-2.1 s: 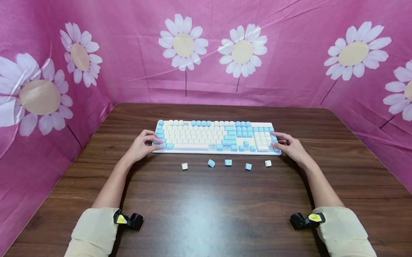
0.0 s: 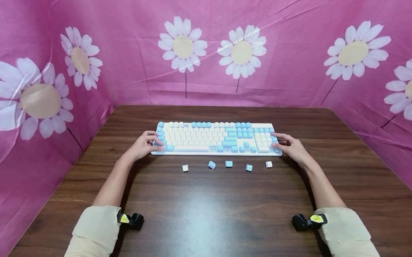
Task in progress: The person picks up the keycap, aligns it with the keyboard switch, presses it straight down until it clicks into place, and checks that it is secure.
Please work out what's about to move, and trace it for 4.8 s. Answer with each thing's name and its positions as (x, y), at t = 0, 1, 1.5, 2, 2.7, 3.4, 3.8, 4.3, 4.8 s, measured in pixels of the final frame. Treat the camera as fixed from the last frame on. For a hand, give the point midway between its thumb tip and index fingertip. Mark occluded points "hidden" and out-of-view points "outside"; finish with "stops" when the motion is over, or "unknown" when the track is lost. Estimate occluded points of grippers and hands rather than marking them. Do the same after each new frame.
left hand: (165, 148) (164, 148) (163, 145) (182, 155) (189, 171) stops

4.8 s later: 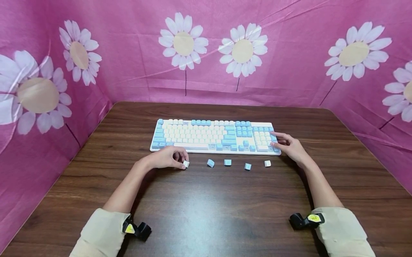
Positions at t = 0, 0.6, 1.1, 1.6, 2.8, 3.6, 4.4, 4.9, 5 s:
white keycap: (186, 164) (186, 163) (185, 163) (184, 160) (185, 131) (185, 120) stops
left hand: (190, 166) (190, 165) (189, 165) (188, 162) (188, 132) (188, 120) stops

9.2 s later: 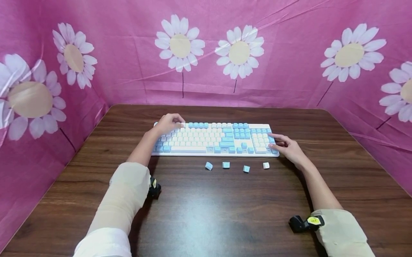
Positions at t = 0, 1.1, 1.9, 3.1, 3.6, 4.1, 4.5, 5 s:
left hand: (186, 124) (159, 127) (157, 133) stops
right hand: (275, 140) (275, 140) (274, 139) (217, 153) (214, 163) (211, 167) stops

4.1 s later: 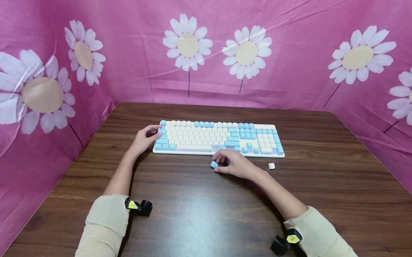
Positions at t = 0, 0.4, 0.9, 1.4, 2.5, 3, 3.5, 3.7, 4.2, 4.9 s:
light blue keycap: (214, 165) (215, 165) (214, 165) (215, 163) (219, 147) (217, 147) stops
right hand: (217, 166) (218, 166) (218, 167) (219, 165) (222, 149) stops

